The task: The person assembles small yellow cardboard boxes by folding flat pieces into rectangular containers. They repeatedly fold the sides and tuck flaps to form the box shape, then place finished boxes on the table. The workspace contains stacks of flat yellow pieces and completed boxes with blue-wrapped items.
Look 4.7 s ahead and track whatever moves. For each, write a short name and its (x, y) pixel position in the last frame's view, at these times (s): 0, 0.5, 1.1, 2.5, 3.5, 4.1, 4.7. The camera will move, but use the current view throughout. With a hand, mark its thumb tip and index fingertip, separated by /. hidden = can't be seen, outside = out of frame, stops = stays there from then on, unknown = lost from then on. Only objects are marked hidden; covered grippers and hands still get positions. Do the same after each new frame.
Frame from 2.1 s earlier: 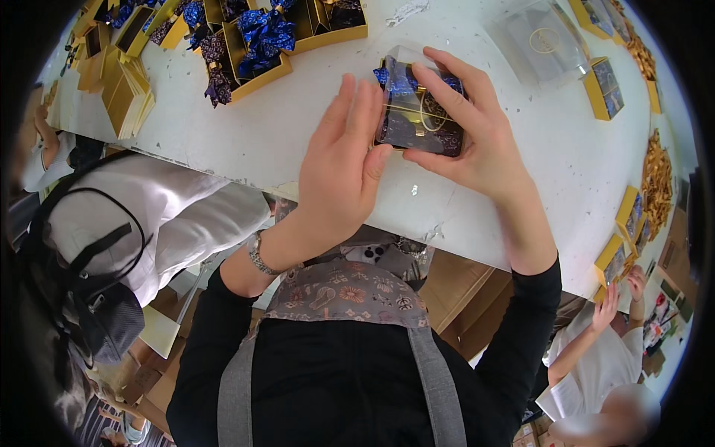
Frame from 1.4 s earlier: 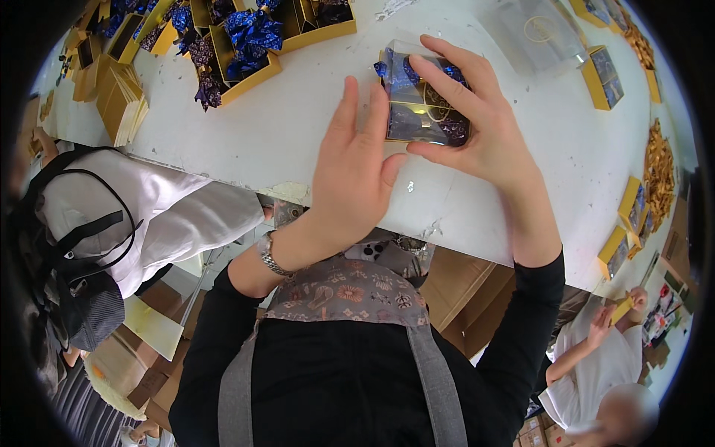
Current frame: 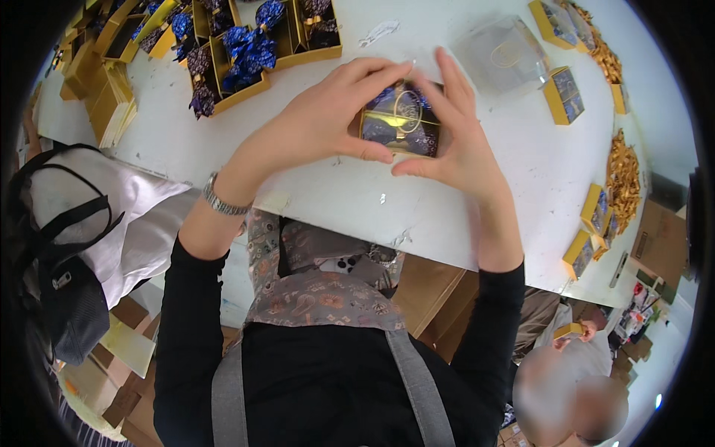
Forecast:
yellow box of wrapped chocolates: (400, 118) (416, 122) (420, 121) (587, 179) stops
yellow box of wrapped chocolates: (305, 29) (305, 29) (305, 29) (337, 42) (372, 121) (404, 170) (395, 185)
clear plastic sleeve with gold logo: (402, 115) (422, 120) (423, 121) (591, 180) stops
clear plastic sleeve with gold logo: hidden hidden hidden hidden (432, 68) (436, 50) (455, 120)
left hand: (380, 164)/(404, 71) (386, 152)/(416, 82) (382, 147)/(408, 76) (335, 63)/(338, 34) (346, 91)/(334, 84) (365, 153)/(369, 143) (386, 149)/(385, 138)
right hand: (398, 151)/(419, 70) (431, 146)/(461, 97) (441, 136)/(447, 101) (502, 100)/(551, 67) (503, 76)/(549, 39) (419, 82)/(466, 36) (415, 133)/(489, 89)

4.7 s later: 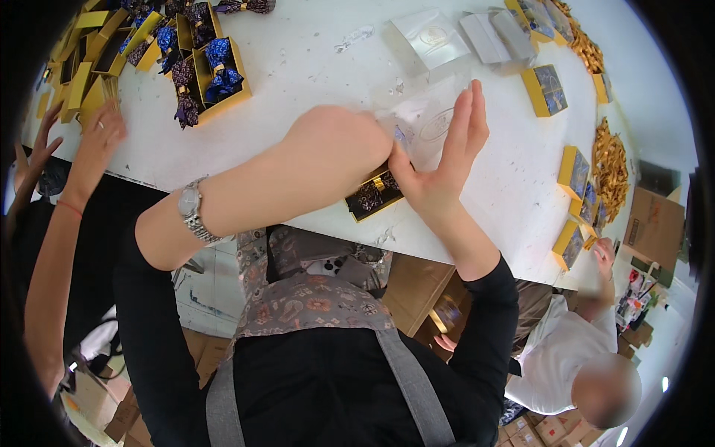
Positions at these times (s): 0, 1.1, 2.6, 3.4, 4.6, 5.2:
yellow box of wrapped chocolates: (374, 184) (341, 152) (359, 144) (519, 165) (541, 178) (541, 178)
yellow box of wrapped chocolates: (212, 79) (212, 79) (212, 79) (207, 77) (334, 134) (334, 146)
clear plastic sleeve with gold logo: (430, 117) (354, 154) (364, 144) (524, 165) (546, 179) (546, 179)
clear plastic sleeve with gold logo: (430, 41) (430, 41) (430, 41) (430, 41) (347, 132) (342, 147)
left hand: (365, 150)/(364, 140) (338, 195)/(330, 87) (355, 182)/(359, 111) (244, 104)/(218, 72) (317, 160)/(321, 98) (321, 178)/(320, 74)
right hand: (392, 133)/(462, 84) (377, 193)/(343, 133) (384, 171)/(419, 122) (480, 169)/(527, 133) (357, 179)/(333, 108) (351, 188)/(319, 133)

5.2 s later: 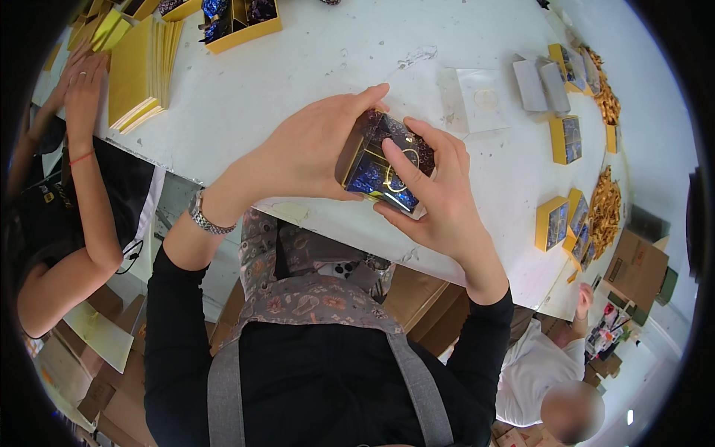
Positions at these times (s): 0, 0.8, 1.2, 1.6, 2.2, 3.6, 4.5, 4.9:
yellow box of wrapped chocolates: (387, 163) (391, 155) (393, 154) (397, 160) (396, 159) (553, 205) stops
yellow box of wrapped chocolates: (240, 19) (240, 19) (240, 19) (240, 19) (240, 19) (347, 107) (392, 168) (390, 168)
clear plastic sleeve with gold logo: (393, 165) (392, 154) (394, 154) (401, 160) (400, 159) (555, 203) stops
clear plastic sleeve with gold logo: (477, 99) (477, 99) (477, 99) (477, 99) (477, 99) (477, 99) (542, 143) (492, 165)
left hand: (360, 189)/(391, 89) (382, 182)/(370, 110) (381, 175)/(377, 104) (374, 193)/(403, 122) (371, 187)/(398, 120) (311, 116)/(315, 120) (360, 191)/(394, 105) (359, 201)/(383, 104)
right hand: (389, 204)/(381, 149) (380, 196)/(387, 139) (381, 199)/(386, 141) (411, 189)/(451, 143) (411, 190)/(447, 147) (470, 152)/(516, 105) (507, 143)/(553, 111) (446, 193)/(490, 118)

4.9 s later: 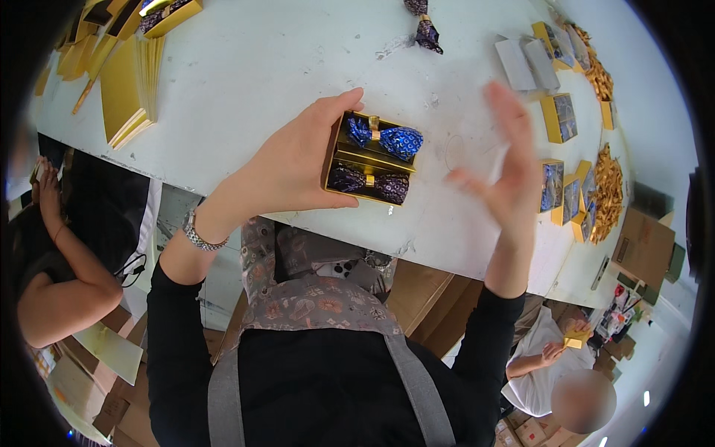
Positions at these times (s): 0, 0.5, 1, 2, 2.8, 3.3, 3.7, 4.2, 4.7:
yellow box of wrapped chocolates: (371, 159) (347, 170) (349, 172) (357, 171) (354, 163) (531, 199) (571, 175) stops
yellow box of wrapped chocolates: hidden hidden hidden hidden (186, 7) (186, 7) (193, 9) (361, 137) (365, 144)
clear plastic sleeve with gold logo: (475, 145) (365, 165) (356, 172) (359, 171) (355, 163) (535, 201) (577, 176) stops
clear plastic sleeve with gold logo: hidden (464, 137) (464, 137) (464, 137) (464, 137) (464, 137) (464, 137) (445, 115) (376, 146)
left hand: (349, 197)/(361, 96) (336, 212)/(335, 102) (342, 205)/(342, 112) (342, 211)/(356, 128) (358, 193)/(377, 130) (313, 153)/(316, 106) (223, 6)/(204, 6) (337, 169)/(366, 112) (346, 191)/(352, 76)
right hand: (435, 181)/(472, 99) (364, 208)/(347, 146) (355, 211)/(342, 156) (357, 216)/(405, 155) (350, 205)/(382, 133) (517, 207)/(543, 188) (509, 156)/(518, 123) (447, 154)/(463, 95) (363, 193)/(374, 104)

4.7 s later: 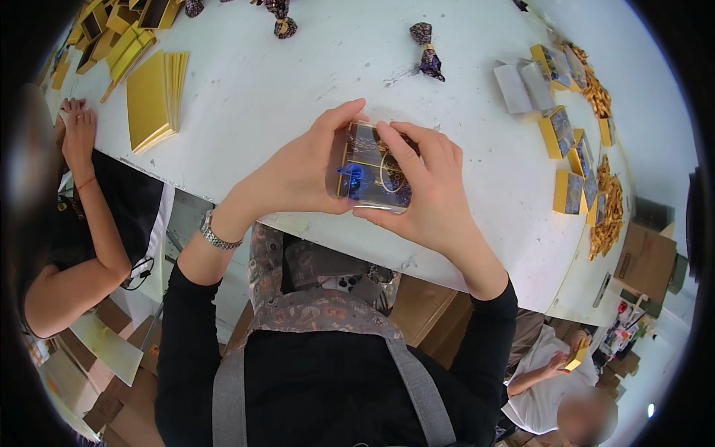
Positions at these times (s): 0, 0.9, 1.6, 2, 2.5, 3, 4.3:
yellow box of wrapped chocolates: (371, 165) (373, 166) (383, 161) (381, 157) (388, 167) (401, 167) (553, 224)
clear plastic sleeve with gold logo: (382, 168) (386, 166) (386, 161) (383, 156) (389, 167) (407, 168) (557, 224)
stack of flat yellow cardboard blanks: (155, 98) (155, 98) (155, 98) (155, 98) (155, 98) (155, 98) (281, 102)
left hand: (353, 208)/(361, 103) (349, 196)/(366, 108) (367, 187)/(349, 131) (355, 179)/(339, 122) (373, 198)/(391, 139) (377, 199)/(389, 140) (297, 135)/(240, 82)
right hand: (368, 210)/(380, 129) (364, 198)/(382, 129) (365, 185)/(393, 126) (365, 188)/(389, 128) (396, 205)/(434, 156) (406, 196)/(435, 154) (364, 188)/(375, 141)

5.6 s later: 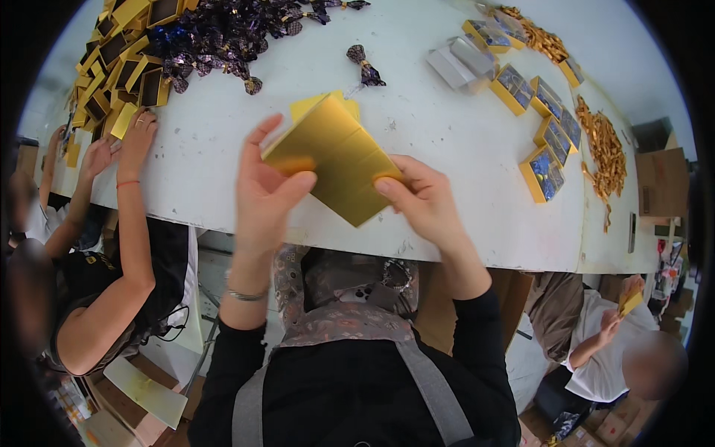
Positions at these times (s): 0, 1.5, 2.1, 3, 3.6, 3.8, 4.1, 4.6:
thin bunch of creased gold cards: (333, 160) (369, 297) (386, 264) (391, 273) (384, 265) (386, 258) (390, 282) (368, 249)
left hand: (316, 169)/(297, 123) (357, 318)/(363, 296) (366, 266)/(352, 251) (364, 257)/(364, 239) (380, 282)/(355, 229) (386, 278)/(356, 223) (394, 298)/(381, 260) (362, 248)/(348, 217)
right hand: (379, 187)/(375, 158) (378, 320)/(362, 303) (392, 280)/(390, 259) (380, 280)/(389, 281) (373, 275)/(378, 261) (370, 274)/(376, 266) (354, 284)/(370, 271) (378, 267)/(380, 249)

